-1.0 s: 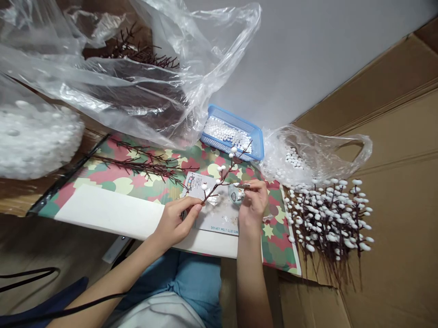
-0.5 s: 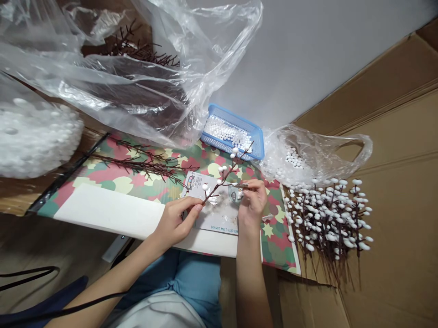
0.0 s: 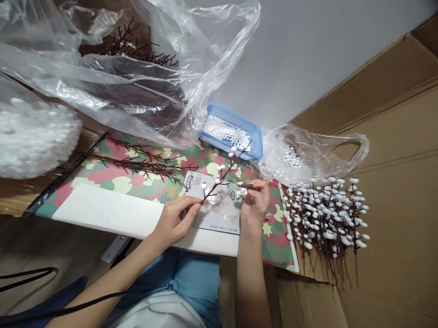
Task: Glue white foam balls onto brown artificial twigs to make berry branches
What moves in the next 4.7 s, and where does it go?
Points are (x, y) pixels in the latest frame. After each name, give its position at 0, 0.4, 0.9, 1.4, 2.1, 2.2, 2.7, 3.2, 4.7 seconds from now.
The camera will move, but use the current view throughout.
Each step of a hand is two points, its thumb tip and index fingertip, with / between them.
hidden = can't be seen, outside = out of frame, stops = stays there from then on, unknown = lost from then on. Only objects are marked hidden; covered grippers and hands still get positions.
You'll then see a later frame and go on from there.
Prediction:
brown twig with white berries: (219, 181) (224, 185) (226, 188) (225, 188) (227, 191) stops
small brown cardboard glue applicator: (246, 185) (251, 186) (248, 184) (247, 185) (260, 188) (259, 188) (257, 189) (261, 189) (266, 182)
left hand: (198, 204)/(202, 207) (200, 207)/(202, 213) (201, 209)/(202, 217) (201, 209)/(202, 217) (202, 212)/(202, 221) stops
right hand: (250, 190)/(252, 188) (253, 191)/(255, 189) (250, 191)/(251, 188) (250, 191)/(251, 188) (264, 194)/(265, 192) (263, 194)/(264, 191) (262, 193)/(260, 192) (266, 193)/(265, 191) (266, 188)/(271, 187)

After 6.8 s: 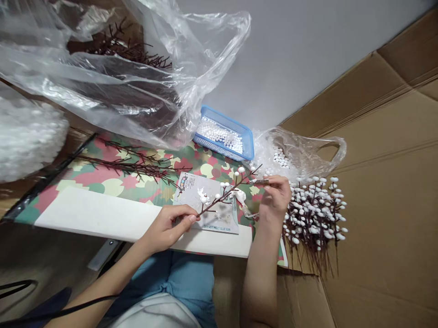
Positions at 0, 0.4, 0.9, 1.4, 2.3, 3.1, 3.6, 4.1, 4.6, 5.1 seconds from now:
brown twig with white berries: (224, 196) (223, 197) (224, 197) (224, 197) (214, 187) (212, 170) (210, 170) (202, 169) (208, 171) (205, 170)
small brown cardboard glue applicator: (261, 181) (275, 181) (269, 178) (265, 178) (225, 214) (225, 216) (228, 210) (210, 199) stops
left hand: (196, 216)/(197, 224) (195, 216)/(195, 225) (195, 217)/(196, 225) (196, 216)/(196, 225) (192, 210)/(194, 216) (195, 199)/(194, 203) (191, 200)/(193, 203) (183, 199)/(186, 201) (189, 200)/(193, 204) (194, 199)/(195, 202)
right hand: (267, 187)/(268, 184) (278, 189)/(281, 185) (272, 185)/(277, 182) (269, 184)/(270, 181) (231, 212)/(228, 210) (233, 213)/(230, 214) (235, 209)/(234, 214) (218, 198)/(216, 203) (230, 204)/(227, 201) (184, 223)/(182, 225)

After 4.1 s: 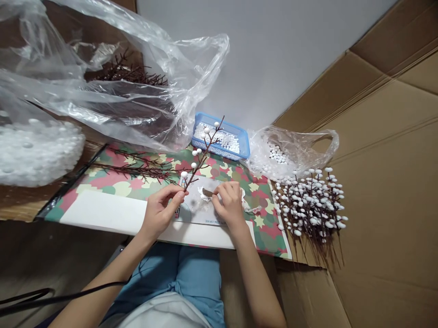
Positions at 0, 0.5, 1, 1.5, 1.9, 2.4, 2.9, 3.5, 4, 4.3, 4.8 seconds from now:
brown twig with white berries: (198, 167) (204, 168) (201, 167) (191, 164) (188, 163) (188, 163) (189, 164) (191, 165) (204, 166) (201, 169) (203, 164)
left hand: (183, 193)/(186, 195) (188, 194)/(192, 197) (192, 193)/(194, 196) (184, 197)/(185, 198) (179, 197)/(181, 200) (180, 197)/(181, 200) (181, 197)/(182, 201) (182, 197)/(184, 201) (192, 202)/(193, 201) (192, 193)/(195, 180) (202, 184)/(198, 187)
right hand: (216, 193)/(214, 198) (227, 198)/(224, 196) (185, 215)/(184, 217) (187, 212)/(185, 216) (214, 195)/(210, 196) (217, 194)/(210, 196) (215, 194)/(210, 193) (227, 194)/(224, 198) (186, 220)/(187, 225) (186, 226)/(188, 232) (194, 219)/(193, 222)

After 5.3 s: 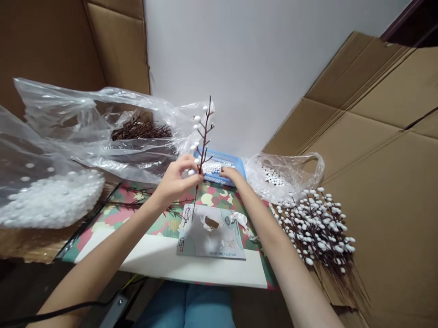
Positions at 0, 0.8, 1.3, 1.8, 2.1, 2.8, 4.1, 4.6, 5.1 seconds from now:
brown twig with white berries: (202, 159) (230, 153) (230, 154) (230, 153) (230, 153) (230, 153) (212, 147) (206, 139) (204, 141)
left hand: (202, 177)/(198, 180) (226, 168)/(224, 173) (225, 167)/(223, 171) (224, 168)/(225, 171) (225, 168)/(225, 171) (227, 166)/(226, 169) (218, 158)/(214, 159) (213, 149)/(210, 152) (213, 146)/(210, 149)
right hand: (217, 175)/(219, 172) (237, 164)/(238, 167) (236, 167)/(238, 169) (237, 168)/(237, 171) (237, 168)/(237, 171) (237, 167)/(235, 172) (221, 165)/(219, 169) (221, 163)/(221, 166) (210, 154)/(213, 156)

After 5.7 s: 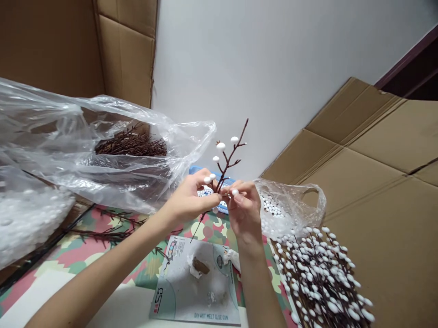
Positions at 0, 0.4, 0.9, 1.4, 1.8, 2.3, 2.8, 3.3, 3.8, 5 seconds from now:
brown twig with white berries: (219, 186) (220, 186) (220, 186) (220, 187) (222, 187) (217, 182) (211, 177) (208, 174) (209, 181) (224, 203)
white foam ball: (235, 192) (231, 194) (231, 196) (231, 196) (231, 197) (227, 191) (219, 192) (217, 194) (216, 197) (224, 226)
left hand: (223, 196)/(216, 198) (222, 196)/(217, 197) (223, 195)/(219, 198) (224, 195)/(218, 198) (226, 195)/(219, 199) (217, 185)/(215, 184) (214, 183)/(213, 187) (213, 183)/(210, 187) (214, 190)/(208, 190) (229, 218)/(223, 216)
right hand: (233, 194)/(234, 196) (229, 196)/(230, 198) (229, 197)/(230, 201) (230, 198)/(230, 201) (230, 197)/(230, 201) (225, 193)/(223, 197) (224, 195)/(223, 192) (259, 193)/(263, 190) (266, 195)/(269, 197) (233, 189)/(232, 185)

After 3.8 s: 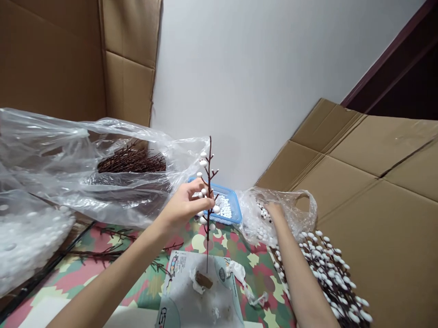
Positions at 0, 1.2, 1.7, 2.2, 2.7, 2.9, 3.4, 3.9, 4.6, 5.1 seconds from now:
brown twig with white berries: (209, 194) (224, 214) (223, 216) (224, 217) (224, 218) (224, 216) (223, 215) (224, 211) (223, 212) (202, 191)
white foam ball: (216, 209) (225, 235) (226, 236) (228, 236) (228, 238) (227, 235) (227, 235) (227, 230) (232, 239) (210, 210)
white foam ball: hidden (230, 201) (241, 211) (239, 216) (237, 218) (237, 218) (235, 218) (237, 213) (233, 216) (209, 192)
left hand: (214, 202)/(208, 202) (229, 228)/(223, 226) (228, 229)/(223, 228) (230, 228)/(222, 226) (231, 228)/(224, 229) (230, 228)/(219, 229) (229, 226)/(216, 227) (227, 220)/(225, 219) (229, 217)/(223, 217) (207, 192)/(202, 195)
right hand: (262, 203)/(265, 205) (230, 201)/(229, 196) (241, 211)/(246, 211) (238, 216)/(244, 216) (236, 219)/(243, 218) (236, 219)/(242, 218) (234, 218)/(240, 219) (236, 213)/(243, 214) (232, 217)/(236, 215) (206, 203)/(208, 204)

